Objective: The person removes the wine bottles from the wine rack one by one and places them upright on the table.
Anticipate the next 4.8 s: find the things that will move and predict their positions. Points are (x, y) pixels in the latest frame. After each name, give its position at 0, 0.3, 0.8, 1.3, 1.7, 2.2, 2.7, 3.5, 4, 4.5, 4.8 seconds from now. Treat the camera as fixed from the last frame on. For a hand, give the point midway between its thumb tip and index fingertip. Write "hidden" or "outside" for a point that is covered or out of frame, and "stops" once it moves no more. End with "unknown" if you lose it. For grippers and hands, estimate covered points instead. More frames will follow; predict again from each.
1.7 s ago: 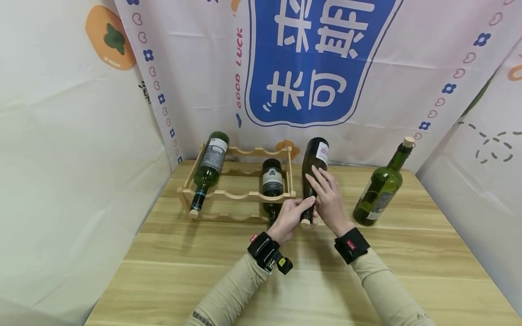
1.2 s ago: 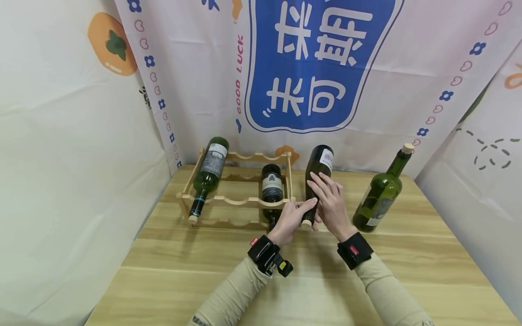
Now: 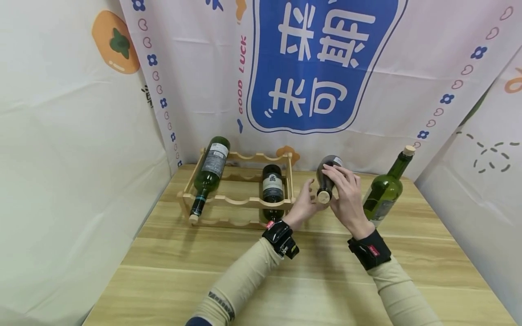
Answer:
tall brown wine bottle: (328, 176) (328, 177) (335, 175) (341, 181) (344, 185) (353, 190) (363, 193) (373, 196) (379, 199) (383, 200) (383, 203)
left hand: (312, 190) (316, 184) (320, 188) (323, 196) (327, 203) (335, 206) (346, 208) (357, 213) (362, 216) (367, 217) (367, 221)
right hand: (317, 179) (320, 176) (327, 168) (338, 162) (343, 166) (354, 169) (366, 171) (377, 173) (381, 176) (387, 176) (388, 179)

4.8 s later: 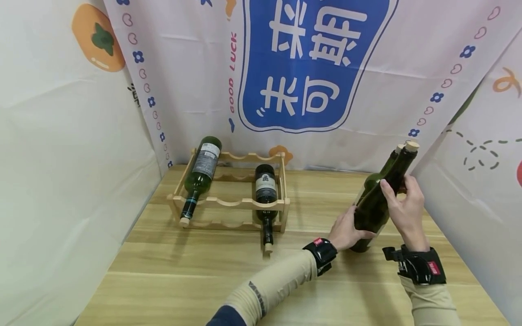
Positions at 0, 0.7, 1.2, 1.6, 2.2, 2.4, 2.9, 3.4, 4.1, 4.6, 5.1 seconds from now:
tall brown wine bottle: (377, 203) (380, 208) (384, 211) stops
left hand: (361, 220) (362, 224) (364, 226) (364, 226) (361, 227) (355, 225) (320, 222) (298, 216) (277, 215) (250, 214) (232, 214)
right hand: (381, 179) (384, 183) (387, 187) (387, 190) (392, 193) (384, 201) (341, 213) (319, 211) (313, 210) (309, 210) (305, 210)

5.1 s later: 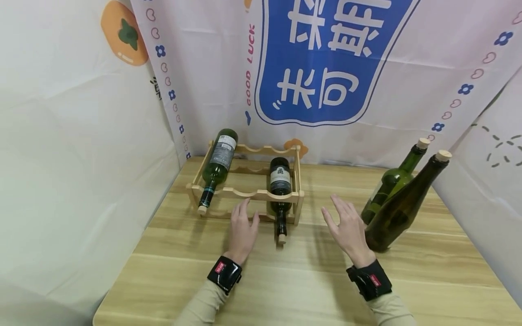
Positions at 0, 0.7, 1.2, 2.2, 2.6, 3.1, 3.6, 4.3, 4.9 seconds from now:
left hand: (247, 206) (228, 206) (220, 207) (201, 196) (199, 192) (203, 192) (205, 192) (204, 191) (210, 188)
right hand: (319, 204) (318, 203) (320, 204) (322, 203) (323, 204) (324, 205) (321, 206) (296, 185) (254, 159)

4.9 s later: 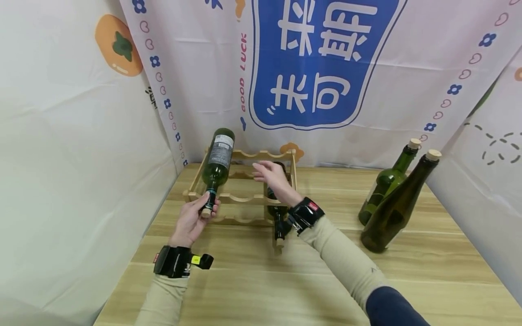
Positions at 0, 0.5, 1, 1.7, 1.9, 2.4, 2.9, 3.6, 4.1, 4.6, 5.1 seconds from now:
green wine bottle with gray label and teal neck band: (218, 165) (221, 163) (226, 165) (237, 166) (240, 165) (249, 166) (257, 166) (267, 167) (273, 167) (280, 165) (284, 166)
left hand: (206, 193) (210, 193) (216, 197) (227, 197) (231, 198) (241, 198) (250, 200) (260, 200) (266, 199) (274, 198) (279, 198)
right hand: (249, 163) (227, 166) (223, 168) (234, 168) (238, 168) (247, 168) (255, 169) (265, 170) (271, 169) (278, 168) (283, 169)

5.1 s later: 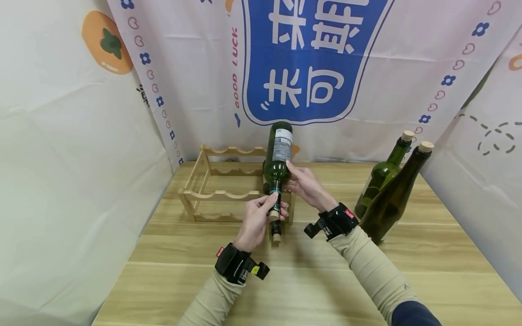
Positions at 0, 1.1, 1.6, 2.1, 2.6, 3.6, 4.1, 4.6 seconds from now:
green wine bottle with gray label and teal neck band: (278, 162) (289, 159) (291, 159) (294, 159) (297, 160) (303, 162) (306, 163) (305, 169)
left hand: (273, 195) (284, 193) (286, 193) (289, 194) (292, 195) (299, 197) (301, 200) (301, 202)
right hand: (277, 165) (288, 165) (290, 165) (292, 166) (295, 165) (302, 167) (304, 170) (303, 173)

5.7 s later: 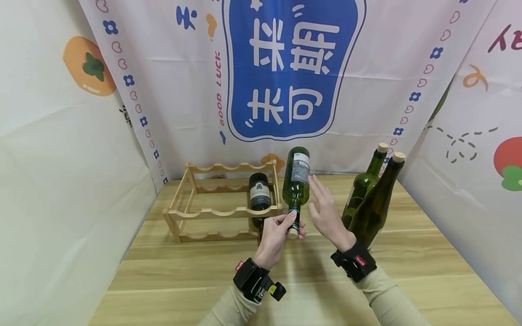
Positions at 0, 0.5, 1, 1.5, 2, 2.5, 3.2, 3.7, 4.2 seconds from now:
green wine bottle with gray label and teal neck band: (296, 184) (300, 185) (309, 186) (310, 187) (318, 185) (323, 185) (330, 184) stops
left hand: (292, 214) (295, 213) (292, 204) (298, 195) (308, 196) (315, 197) (321, 196) stops
right hand: (301, 188) (291, 199) (291, 197) (299, 187) (311, 169) (320, 159) (328, 157) stops

